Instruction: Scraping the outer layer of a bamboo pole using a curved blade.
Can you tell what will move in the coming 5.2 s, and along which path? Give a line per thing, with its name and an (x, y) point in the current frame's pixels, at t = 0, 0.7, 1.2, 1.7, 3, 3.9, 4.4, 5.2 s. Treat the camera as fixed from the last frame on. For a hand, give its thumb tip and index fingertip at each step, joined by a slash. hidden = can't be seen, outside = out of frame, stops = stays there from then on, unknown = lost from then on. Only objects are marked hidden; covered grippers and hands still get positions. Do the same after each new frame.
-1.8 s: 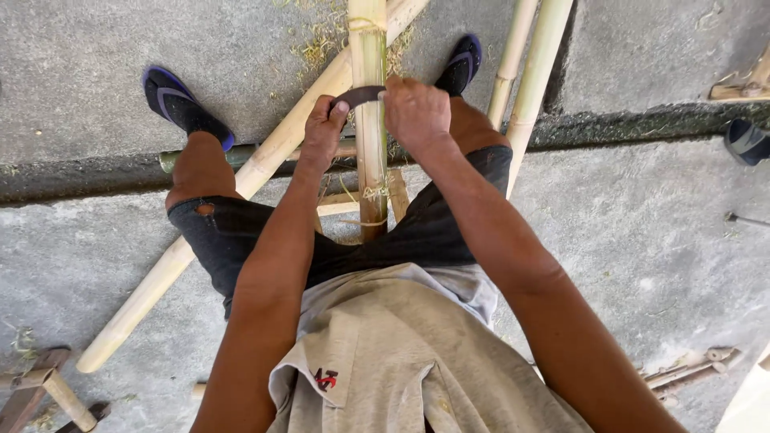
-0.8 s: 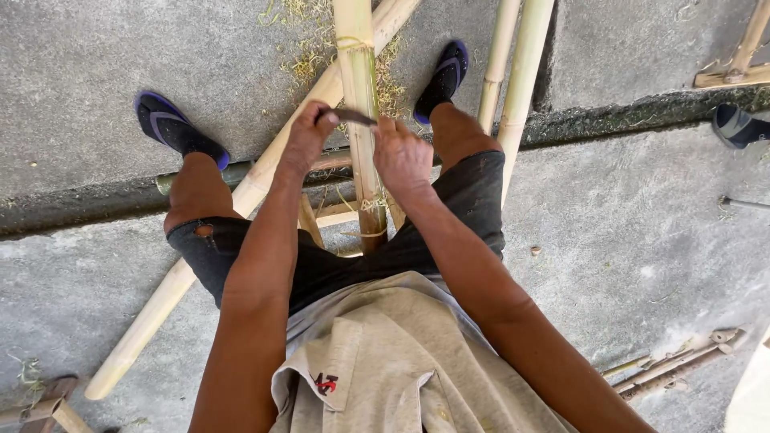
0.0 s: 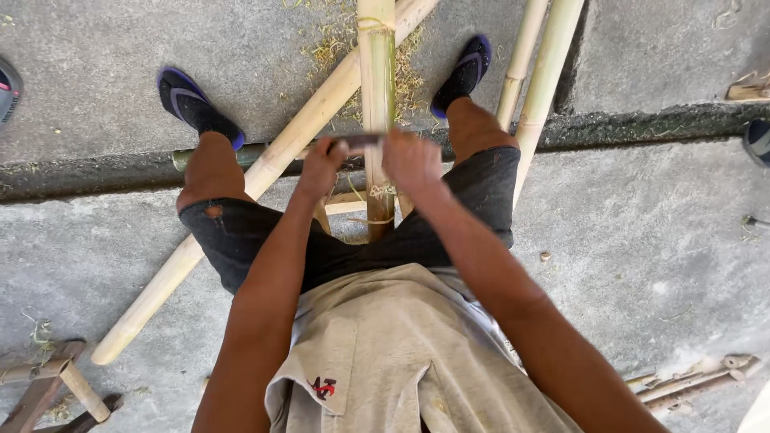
curved metal blade: (359, 141) (358, 137) (368, 131) (372, 72) (369, 52) (370, 19) (370, 59) (370, 43)
left hand: (343, 144)/(339, 144) (351, 147)/(347, 156) (348, 141)/(348, 150) (356, 94)/(344, 88) (323, 14)/(325, 27) (325, 3)/(330, 12) (321, 14)/(325, 26) (320, 12)/(325, 24)
right hand: (386, 140)/(401, 147) (382, 139)/(398, 141) (394, 130)/(408, 134) (403, 63)/(412, 59) (419, 33)/(416, 46) (422, 30)/(413, 41) (422, 28)/(421, 37) (422, 22)/(416, 34)

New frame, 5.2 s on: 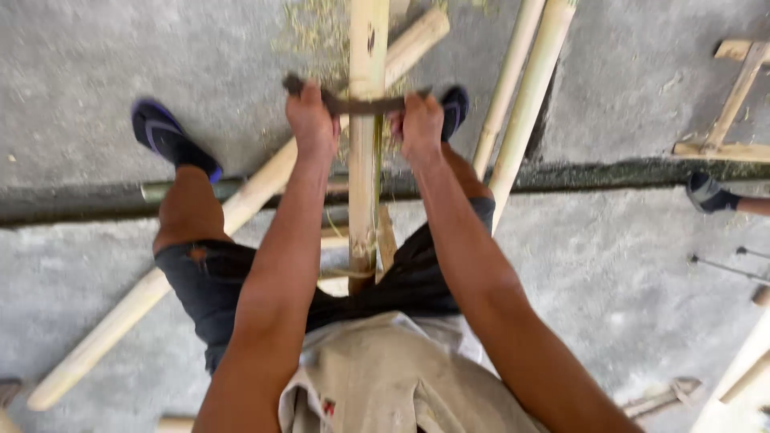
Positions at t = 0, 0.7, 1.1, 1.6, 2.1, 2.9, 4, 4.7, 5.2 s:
curved metal blade: (360, 106) (358, 94) (359, 116) (362, 124) (366, 99) (368, 98) (368, 105) (365, 112) (363, 138)
left hand: (312, 77)/(317, 88) (320, 73)/(321, 79) (315, 78)/(316, 83) (317, 101)/(322, 117) (319, 75)/(323, 89) (320, 68)/(323, 86) (316, 80)/(321, 96) (318, 77)/(323, 90) (323, 72)/(327, 81)
right hand: (409, 89)/(404, 100) (411, 93)/(406, 98) (406, 96)/(402, 103) (410, 103)/(404, 107) (408, 95)/(402, 120) (411, 96)/(403, 106) (413, 93)/(405, 109) (415, 84)/(414, 92) (413, 94)/(407, 105)

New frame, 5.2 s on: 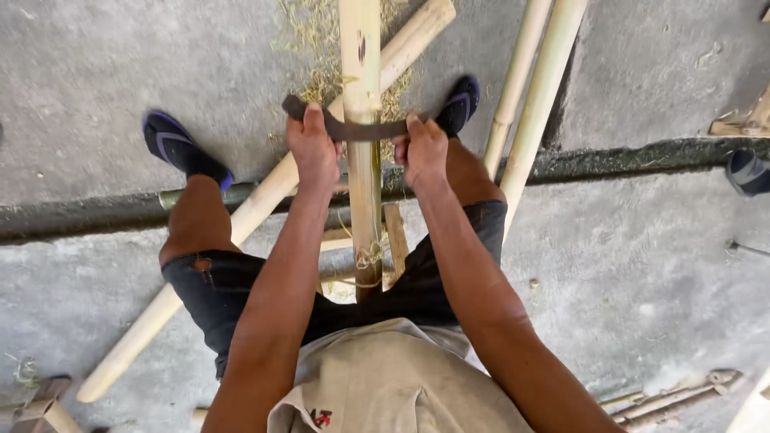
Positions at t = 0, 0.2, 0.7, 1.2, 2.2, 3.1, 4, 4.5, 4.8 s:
curved metal blade: (360, 131) (357, 102) (354, 68) (355, 92) (353, 73) (346, 65) (348, 96) (351, 102) (351, 106)
left hand: (313, 63)/(319, 73) (312, 72)/(315, 74) (309, 38)/(311, 46) (271, 63)/(251, 58) (326, 77)/(323, 82) (327, 94)/(322, 100) (325, 92)/(323, 100) (324, 93)/(308, 100) (326, 98)/(310, 89)
right hand: (413, 80)/(406, 93) (407, 91)/(401, 98) (407, 64)/(396, 72) (419, 64)/(411, 64) (395, 71)/(402, 78) (392, 83)/(408, 94) (380, 78)/(398, 86) (391, 81)/(406, 92) (402, 91)/(410, 99)

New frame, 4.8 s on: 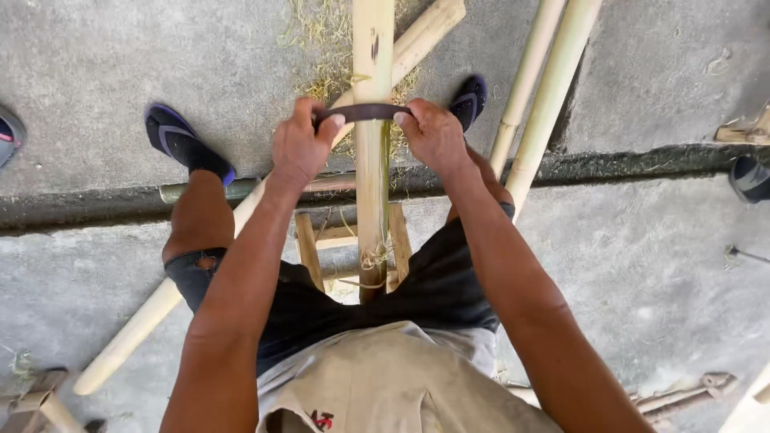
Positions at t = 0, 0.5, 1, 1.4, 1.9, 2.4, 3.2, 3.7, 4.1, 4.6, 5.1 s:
curved metal blade: (360, 112) (292, 130) (192, 110) (224, 119) (294, 29) (354, 35) (361, 95) (270, 117) (265, 137) (254, 147) (271, 135)
partly scraped bamboo pole: (372, 129) (372, 129) (367, 78) (347, 100) (357, 82) (359, 81) (357, 79) (360, 102) (360, 102) (366, 84) (361, 80)
left hand: (336, 103)/(320, 93) (260, 163)/(267, 168) (184, 156)/(216, 164) (213, 155)/(234, 171) (302, 30)/(305, 39) (305, 32)/(309, 43) (331, 110)/(330, 122) (267, 143)/(277, 158) (264, 172)/(272, 183) (253, 181)/(263, 190) (268, 170)/(276, 181)
right hand: (410, 99)/(418, 107) (406, 114)/(422, 88) outside (337, 77)/(389, 42) (344, 159)/(373, 137) (344, 162)/(377, 140) (346, 163)/(376, 139) (371, 195)/(378, 178) (399, 158)/(400, 154) (342, 205)/(383, 175) (348, 206)/(376, 184)

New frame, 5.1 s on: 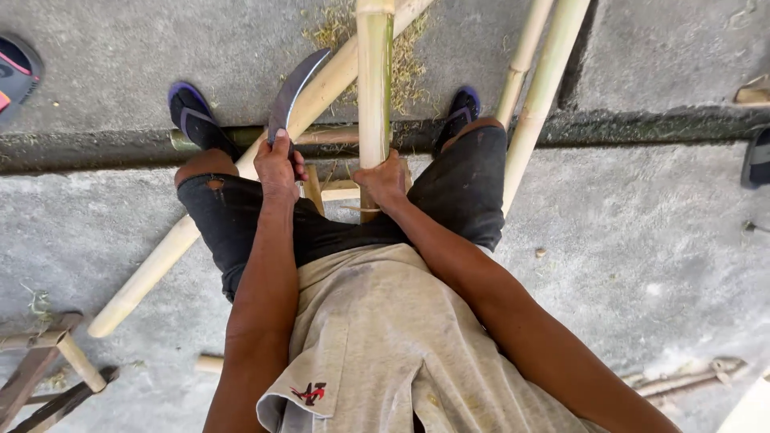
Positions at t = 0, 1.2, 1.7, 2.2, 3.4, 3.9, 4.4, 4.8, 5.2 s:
curved metal blade: (286, 95) (345, 9) (337, 21) (372, 69) (364, 151) (373, 155) (378, 158) (373, 60) (376, 143)
left hand: (281, 129)/(289, 142) (344, 12)/(341, 14) (352, 14)/(343, 22) (352, 75)/(340, 84) (317, 135)/(315, 136) (352, 148)/(352, 151) (357, 145)/(351, 148) (351, 56)/(345, 60) (352, 131)/(348, 135)

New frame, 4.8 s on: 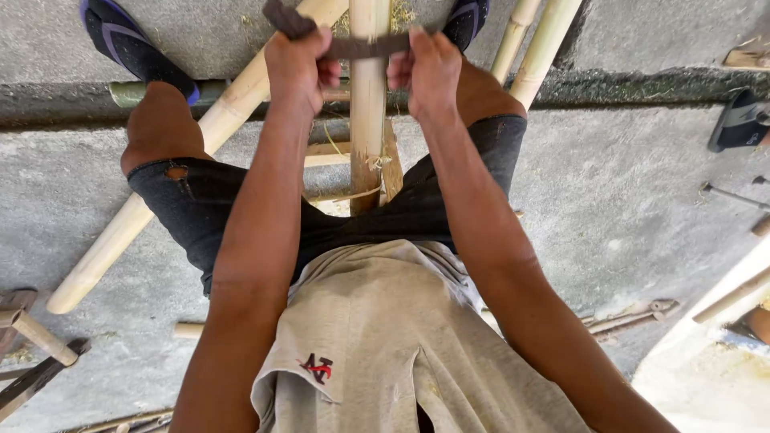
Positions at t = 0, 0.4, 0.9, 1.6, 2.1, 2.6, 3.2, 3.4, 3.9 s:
curved metal blade: (355, 48) (360, 145) (356, 59) outside (368, 61) outside outside (348, 95) (342, 4)
left hand: (328, 43)/(321, 46) (333, 131)/(328, 135) (327, 43)/(324, 48) outside (346, 67)/(336, 59) (318, 10)/(309, 14) (325, 22)/(310, 32) (324, 112)/(309, 123) (320, 32)/(305, 36)
right hand: (418, 42)/(407, 59) (407, 136)/(399, 150) (416, 47)/(408, 61) outside (424, 43)/(419, 69) outside (409, 4)/outside (393, 92)/(401, 86) (406, 14)/(411, 19)

